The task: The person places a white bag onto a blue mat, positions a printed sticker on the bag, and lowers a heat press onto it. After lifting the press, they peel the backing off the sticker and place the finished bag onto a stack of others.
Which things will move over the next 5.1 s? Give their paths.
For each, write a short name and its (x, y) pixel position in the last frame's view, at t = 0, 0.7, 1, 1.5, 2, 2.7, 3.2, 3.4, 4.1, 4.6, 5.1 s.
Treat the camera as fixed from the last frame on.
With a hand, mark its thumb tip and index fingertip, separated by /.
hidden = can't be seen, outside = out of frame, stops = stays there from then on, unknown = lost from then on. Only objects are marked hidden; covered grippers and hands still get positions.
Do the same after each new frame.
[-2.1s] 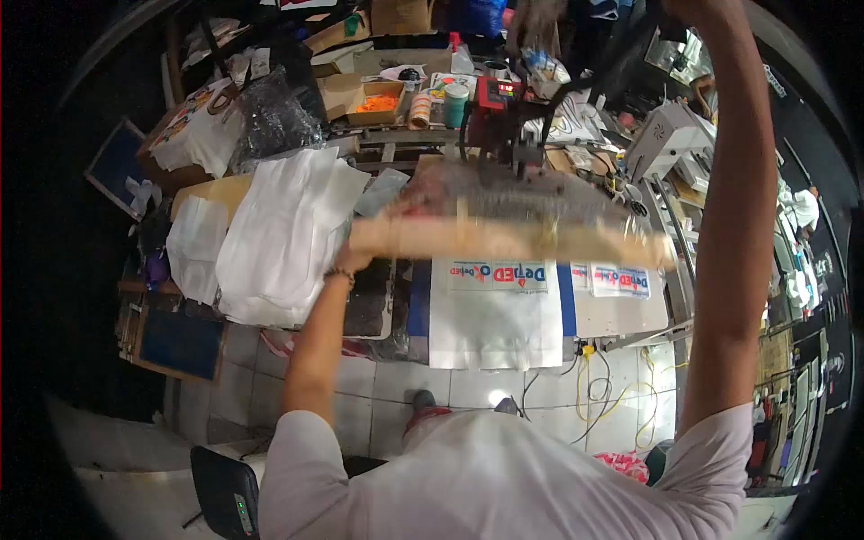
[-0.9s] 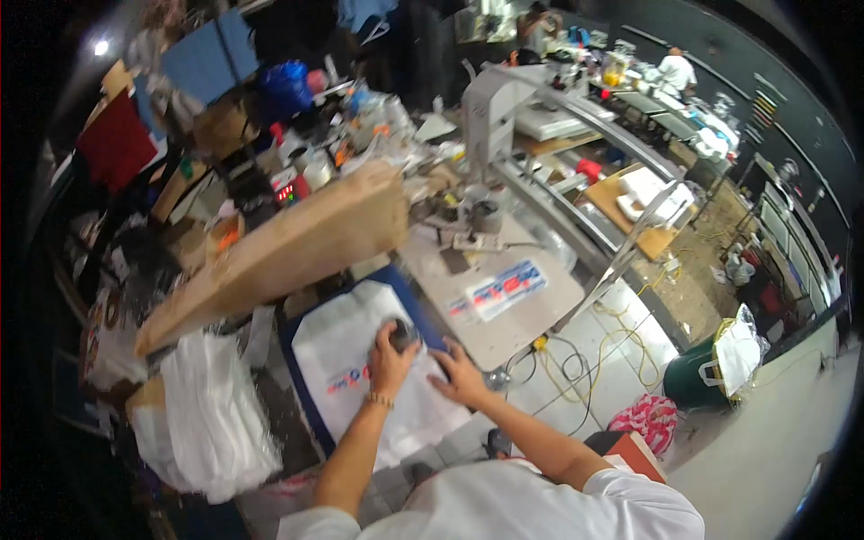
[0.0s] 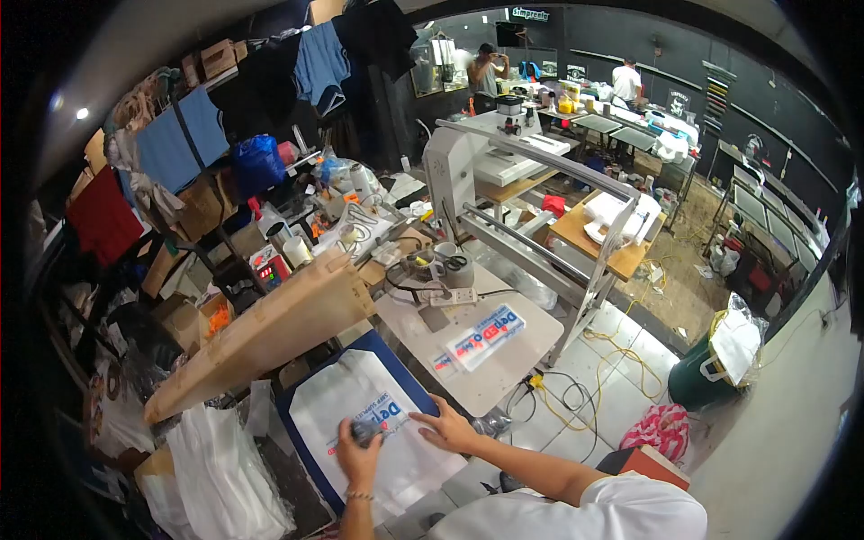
black rubbing pad: (365, 432) (385, 401) (367, 405) (396, 409) (398, 418) (356, 406) (374, 413) (283, 454) (274, 459) stops
left hand: (378, 435)/(343, 417) (397, 401)/(367, 380) (379, 408)/(346, 390) (407, 414)/(372, 394) (405, 424)/(371, 405) (366, 408)/(333, 397) (384, 417)/(351, 399) (297, 449)/(260, 442) (285, 471)/(272, 461) (292, 478)/(276, 467) (286, 471)/(277, 468)

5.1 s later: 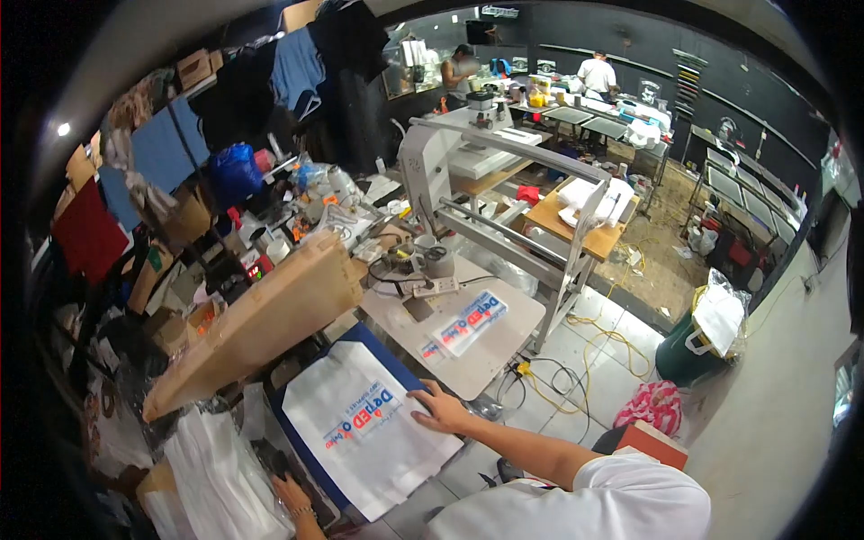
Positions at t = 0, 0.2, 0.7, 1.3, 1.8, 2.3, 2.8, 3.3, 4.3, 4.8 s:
left hand: (285, 472)/(276, 470) (292, 471)/(276, 461) (375, 388)/(371, 370) (377, 381)/(376, 380) (371, 442)/(371, 436) (372, 428)/(365, 419) (372, 411)/(361, 395) (377, 401)/(369, 383) (369, 425)/(348, 404) (359, 419)/(343, 402)
right hand: (414, 411)/(410, 390) (414, 412)/(410, 391) (412, 409)/(409, 390) (400, 390)/(386, 377) (400, 390)/(384, 377) (391, 391)/(379, 377) (397, 398)/(383, 384) (389, 385)/(380, 372) (396, 394)/(384, 378) (395, 394)/(383, 378)

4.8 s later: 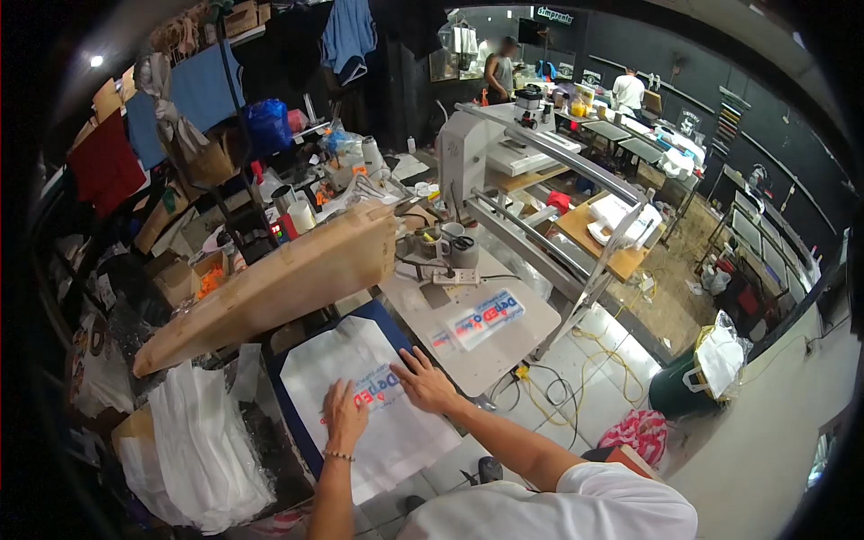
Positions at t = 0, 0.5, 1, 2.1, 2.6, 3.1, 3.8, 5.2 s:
left hand: (360, 399)/(347, 379) (393, 373)/(385, 349) unknown
right hand: (403, 379)/(393, 361) (401, 378)/(395, 360) (401, 378)/(396, 360) (509, 311)/(484, 259) (415, 387)/(409, 376) (413, 385)/(408, 377) (405, 390)/(407, 374) (400, 394)/(405, 374)

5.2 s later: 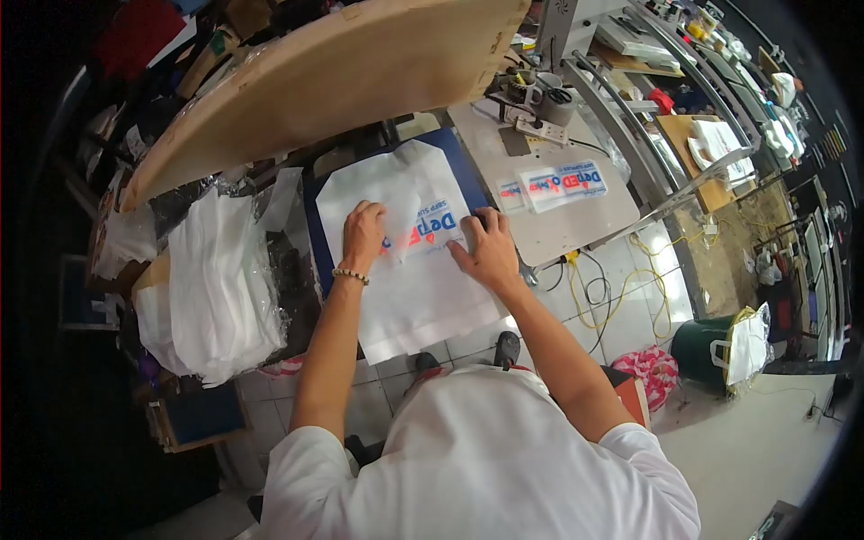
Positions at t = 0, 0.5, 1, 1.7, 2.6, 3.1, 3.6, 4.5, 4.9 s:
white bag: (408, 246) (406, 246) (404, 247) (403, 247) (415, 249) (573, 307) (595, 474) hidden hidden
clear sticker backing film: (410, 234) (410, 234) (410, 234) (411, 234) (316, 188) (311, 338) (299, 338) (222, 264) (139, 346)
left hand: (379, 213)/(382, 208) (321, 214)/(322, 209) (367, 282)/(365, 261) (377, 223)/(373, 221) (266, 203)/(265, 198) (318, 368)/(313, 373) (319, 365)/(313, 362) (210, 307)/(206, 306) (124, 313)/(126, 314)
right hand: (454, 242)/(466, 220) (455, 243)/(465, 219) (436, 271)/(450, 248) (407, 309)/(393, 287) (496, 310)/(502, 312) (631, 381)/(637, 381) (561, 497)/(564, 501) (490, 290)/(492, 282) (227, 323)/(197, 294)

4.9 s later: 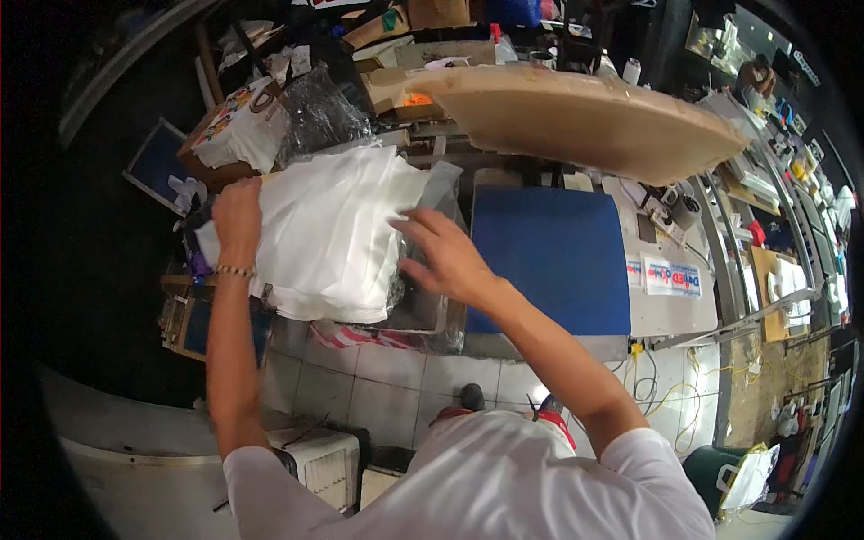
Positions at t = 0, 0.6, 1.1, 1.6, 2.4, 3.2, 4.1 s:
clear sticker backing film: (223, 236) (248, 223) stops
white bag: (331, 229) (469, 354) (531, 285) (537, 284) (551, 279) stops
printed logo sticker: (672, 278) (672, 278) (672, 278) (672, 278) (672, 278) (669, 277) (564, 262)
left hand: (260, 189)/(259, 192) (539, 243)/(531, 244) (529, 262)/(514, 235) (506, 257)/(498, 245) (530, 258)/(511, 232) (542, 265)/(526, 237) (525, 258)/(519, 232)
right hand: (406, 259)/(396, 216) (569, 414)/(539, 378) (598, 356)/(577, 363) (597, 351)/(591, 361) (646, 304)/(650, 316) (650, 285)/(655, 288) (587, 283)/(591, 266)

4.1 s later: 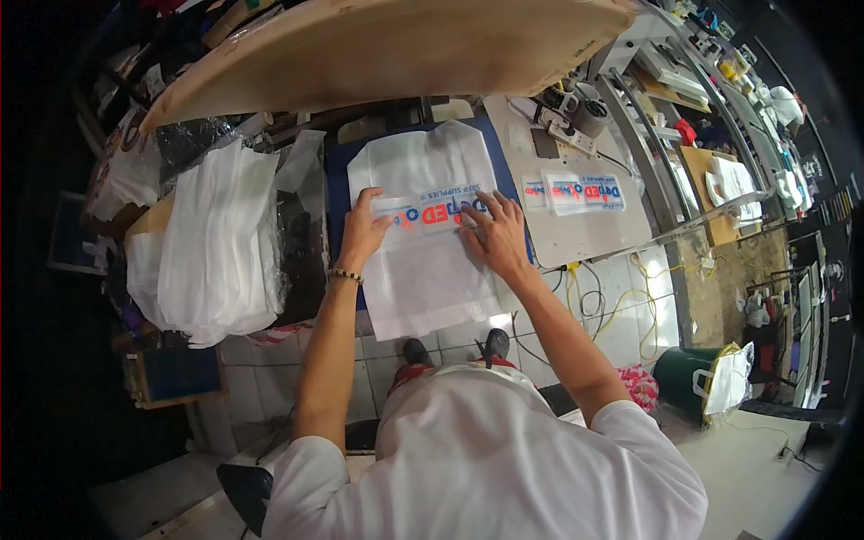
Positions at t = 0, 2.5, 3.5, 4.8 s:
heat press upper platen: (391, 57) (375, 112) (539, 245) (516, 237)
right hand: (466, 228)/(467, 207) (456, 268)/(453, 255) (443, 378)/(455, 369) (418, 362)/(423, 343)

